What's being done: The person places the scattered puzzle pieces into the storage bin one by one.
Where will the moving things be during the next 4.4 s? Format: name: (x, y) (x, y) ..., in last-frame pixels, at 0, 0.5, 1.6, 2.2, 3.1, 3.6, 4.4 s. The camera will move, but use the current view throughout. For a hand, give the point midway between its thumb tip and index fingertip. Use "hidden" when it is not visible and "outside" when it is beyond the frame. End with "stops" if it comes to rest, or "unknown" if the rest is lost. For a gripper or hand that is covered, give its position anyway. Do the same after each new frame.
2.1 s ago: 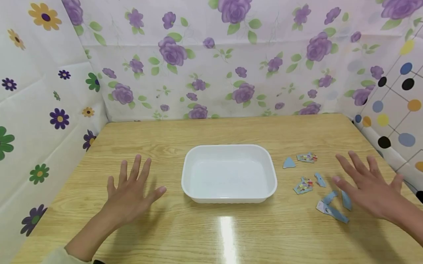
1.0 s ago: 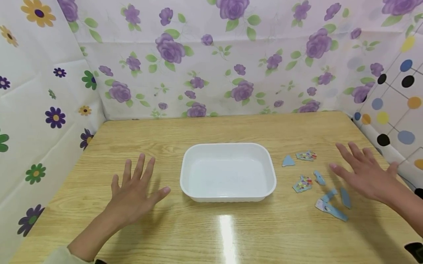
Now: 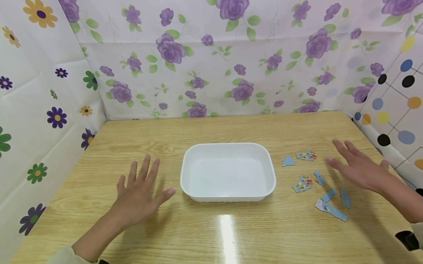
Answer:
left hand: (164, 171) (166, 172) (178, 177) (187, 180) (190, 176) stops
right hand: (326, 147) (325, 143) (311, 149) (303, 150) (303, 155) stops

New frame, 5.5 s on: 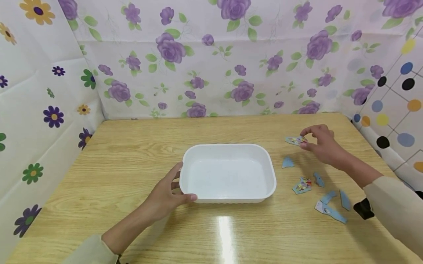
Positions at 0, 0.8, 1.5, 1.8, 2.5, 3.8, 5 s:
colorful patterned puzzle piece: (296, 141) (274, 134) (245, 137) (235, 137) (213, 142) (205, 156) (208, 168)
right hand: (296, 139) (275, 131) (246, 135) (236, 135) (215, 140) (202, 151) (210, 148)

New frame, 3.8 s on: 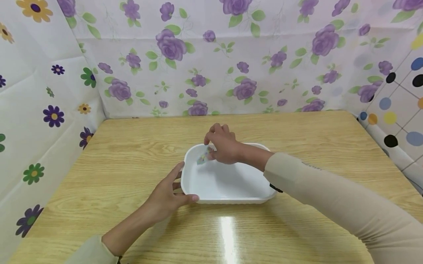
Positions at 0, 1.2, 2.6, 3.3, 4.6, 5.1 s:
colorful patterned puzzle piece: (206, 156) (209, 168) stops
right hand: (204, 151) (212, 148) (262, 131) (281, 142) (288, 161) (288, 162)

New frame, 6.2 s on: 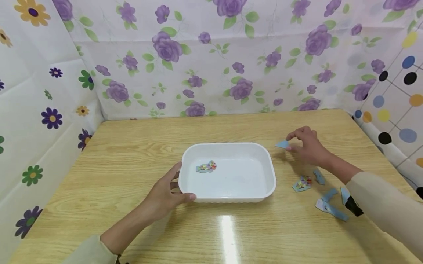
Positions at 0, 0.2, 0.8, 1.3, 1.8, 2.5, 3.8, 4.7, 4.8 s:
blue triangular puzzle piece: (283, 144) (283, 141) (271, 134) (257, 138) (247, 143) (236, 150) (233, 158) stops
right hand: (282, 144) (283, 140) (271, 134) (257, 137) (248, 141) (236, 149) (231, 150) (242, 145) (247, 144)

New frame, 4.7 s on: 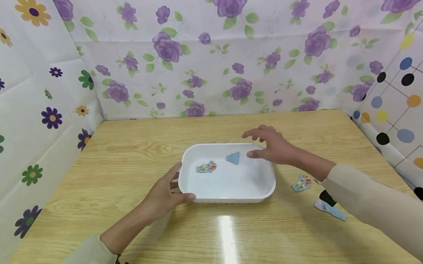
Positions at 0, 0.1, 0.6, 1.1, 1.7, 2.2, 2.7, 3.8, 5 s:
small narrow blue puzzle piece: (318, 177) (318, 177) (318, 177) (318, 177) (318, 177) (318, 177) (318, 177) (318, 177) (317, 167)
right hand: (242, 145) (247, 144) (262, 143) (279, 145) (293, 152) (308, 163) (312, 172) (312, 175) (312, 166)

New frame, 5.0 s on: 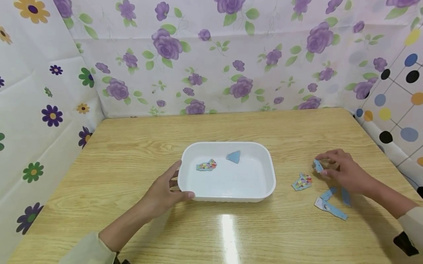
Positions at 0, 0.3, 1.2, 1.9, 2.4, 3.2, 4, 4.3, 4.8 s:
small narrow blue puzzle piece: (318, 166) (318, 163) (308, 155) (287, 147) (270, 146) (252, 151) (244, 159) (242, 163) (242, 163)
right hand: (313, 164) (313, 160) (303, 153) (283, 144) (267, 144) (249, 149) (241, 157) (241, 155) (243, 153)

